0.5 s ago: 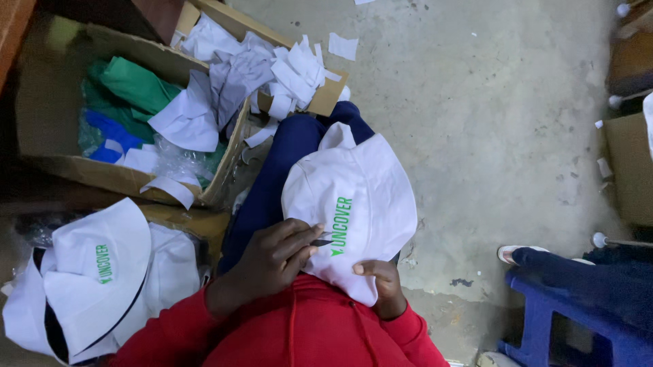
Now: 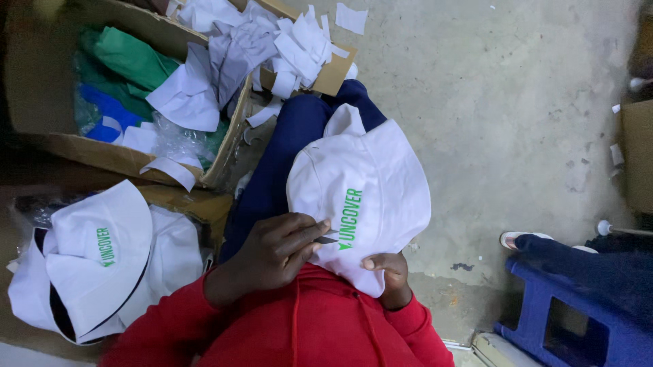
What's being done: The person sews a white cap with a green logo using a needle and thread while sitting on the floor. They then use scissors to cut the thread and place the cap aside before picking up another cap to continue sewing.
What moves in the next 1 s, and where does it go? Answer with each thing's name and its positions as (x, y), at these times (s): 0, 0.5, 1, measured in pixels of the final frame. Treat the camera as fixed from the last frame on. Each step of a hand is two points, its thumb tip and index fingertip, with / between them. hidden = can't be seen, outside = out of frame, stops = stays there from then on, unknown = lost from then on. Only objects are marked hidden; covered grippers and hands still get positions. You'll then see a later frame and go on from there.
right hand: (371, 271)/(347, 227) (365, 273)/(366, 270) (362, 269)/(349, 224)

